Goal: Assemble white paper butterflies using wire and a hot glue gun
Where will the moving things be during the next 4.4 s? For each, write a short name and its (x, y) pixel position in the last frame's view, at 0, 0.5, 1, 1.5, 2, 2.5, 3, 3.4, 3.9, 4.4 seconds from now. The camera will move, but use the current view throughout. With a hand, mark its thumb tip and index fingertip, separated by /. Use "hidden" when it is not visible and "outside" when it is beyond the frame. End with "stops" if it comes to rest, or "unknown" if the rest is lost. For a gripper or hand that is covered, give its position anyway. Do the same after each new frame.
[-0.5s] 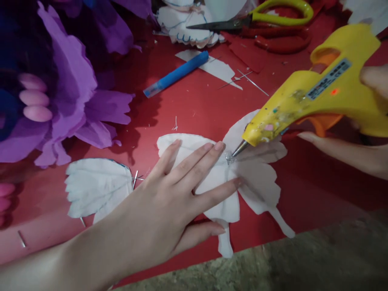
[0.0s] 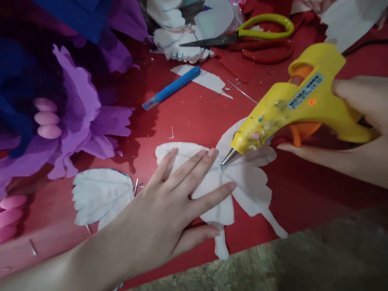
yellow hot glue gun: (303, 99) (287, 105) (300, 95) (314, 94) (275, 104) (266, 106) (293, 87) (276, 98) (268, 105) (269, 106)
left hand: (221, 230)/(234, 187) (220, 228)/(235, 187) (219, 228)/(234, 186) (217, 226)/(234, 187) (214, 221)/(232, 178) (200, 184)/(210, 170) (203, 187)/(212, 177) (199, 179)/(213, 159) (204, 152)/(210, 146) (209, 151)/(216, 145)
right hand: (288, 145)/(299, 102) (274, 141)/(291, 106) (287, 133)/(306, 92) (300, 125)/(342, 77) (279, 133)/(294, 98) (269, 134)/(290, 98) (298, 125)/(325, 72) (279, 130)/(298, 90) (273, 131)/(293, 93) (272, 135)/(288, 94)

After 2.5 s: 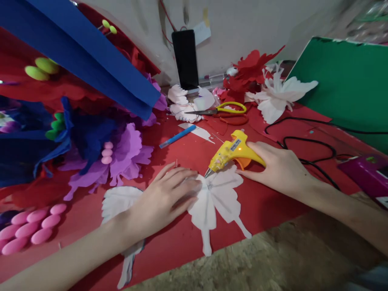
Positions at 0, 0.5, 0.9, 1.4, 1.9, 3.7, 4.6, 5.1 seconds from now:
yellow hot glue gun: (235, 149) (248, 140) (242, 144) (238, 148) (240, 148) (270, 129) (275, 129) (275, 129)
white paper wings with blue markings: (123, 205) (123, 205) (123, 205) (123, 205) (123, 205) (148, 229) (219, 184) (229, 179)
left hand: (194, 196)/(200, 188) (195, 196)/(201, 191) (193, 191)/(202, 180) (197, 176)/(201, 172) (199, 175)/(204, 171) (137, 205)/(140, 213) (184, 194)/(184, 206) (196, 197)/(204, 193)
right hand: (236, 166)/(244, 146) (246, 160)/(256, 136) (241, 163)/(249, 142) (239, 164)/(245, 143) (239, 166)/(244, 143) (252, 138)/(251, 138) (200, 166)/(199, 164) (219, 169)/(226, 163)

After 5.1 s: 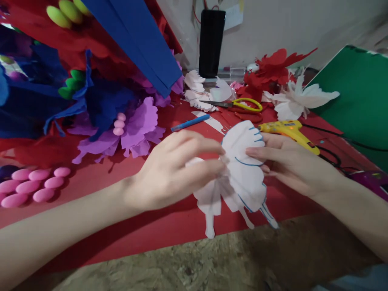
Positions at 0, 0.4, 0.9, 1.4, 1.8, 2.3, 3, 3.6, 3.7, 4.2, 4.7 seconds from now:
white paper wings with blue markings: (246, 167) (247, 175) (235, 176) (234, 176) (232, 177) stops
left hand: (217, 177)/(223, 176) (240, 251)/(238, 213) (231, 255)/(227, 203) (232, 254)/(225, 202) (233, 262)/(229, 216) (231, 260)/(228, 218) (221, 209)/(217, 179) (213, 205)/(210, 170) (213, 205)/(210, 170) (215, 205)/(210, 170) (218, 210)/(222, 192)

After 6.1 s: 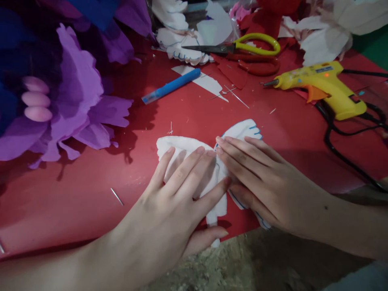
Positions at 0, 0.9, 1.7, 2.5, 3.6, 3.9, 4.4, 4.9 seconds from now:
plain white paper butterfly: (216, 167) (216, 167) (216, 167) (216, 167) (216, 167) (216, 167) (215, 168) (208, 175)
white paper wings with blue markings: (239, 159) (239, 159) (239, 159) (239, 159) (239, 159) (239, 159) (241, 157) (214, 146)
left hand: (229, 229)/(228, 178) (232, 231)/(225, 183) (205, 202)/(214, 172) (197, 197)/(217, 173) (217, 217)/(225, 178) (218, 219)/(223, 179) (193, 177)/(205, 167) (194, 201)/(194, 184)
right hand: (232, 186)/(213, 156) (229, 186)/(213, 153) (231, 185)/(213, 153) (231, 185)/(213, 153) (234, 184)/(214, 153) (233, 183)/(212, 153) (237, 182)/(216, 152) (245, 181)/(224, 168)

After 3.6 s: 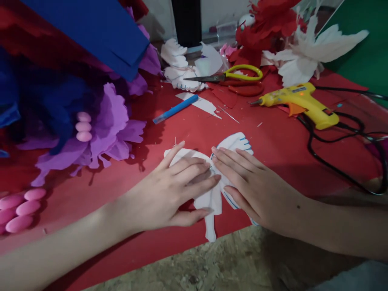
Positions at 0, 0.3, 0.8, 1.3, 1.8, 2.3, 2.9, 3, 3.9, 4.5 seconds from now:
plain white paper butterfly: (213, 173) (213, 173) (210, 172) (204, 178) (211, 177) (212, 178) (214, 183) stops
white paper wings with blue markings: (232, 166) (232, 166) (230, 163) (208, 154) (193, 155) (195, 153) (189, 165) stops
left hand: (212, 213)/(219, 181) (213, 215)/(218, 182) (192, 179)/(203, 172) (192, 195)/(194, 186) (200, 221)/(213, 218) (197, 211)/(215, 182) (207, 230)/(219, 184) (206, 232)/(219, 185) (205, 232)/(221, 185) (205, 237)/(223, 189)
right hand: (227, 186)/(210, 161) (226, 185)/(209, 161) (228, 183)/(211, 159) (233, 181)/(218, 172) (230, 173)/(212, 159) (229, 178)/(212, 163) (230, 173)/(216, 162) (230, 174)/(214, 163) (225, 179)/(207, 160) (229, 175)/(209, 158)

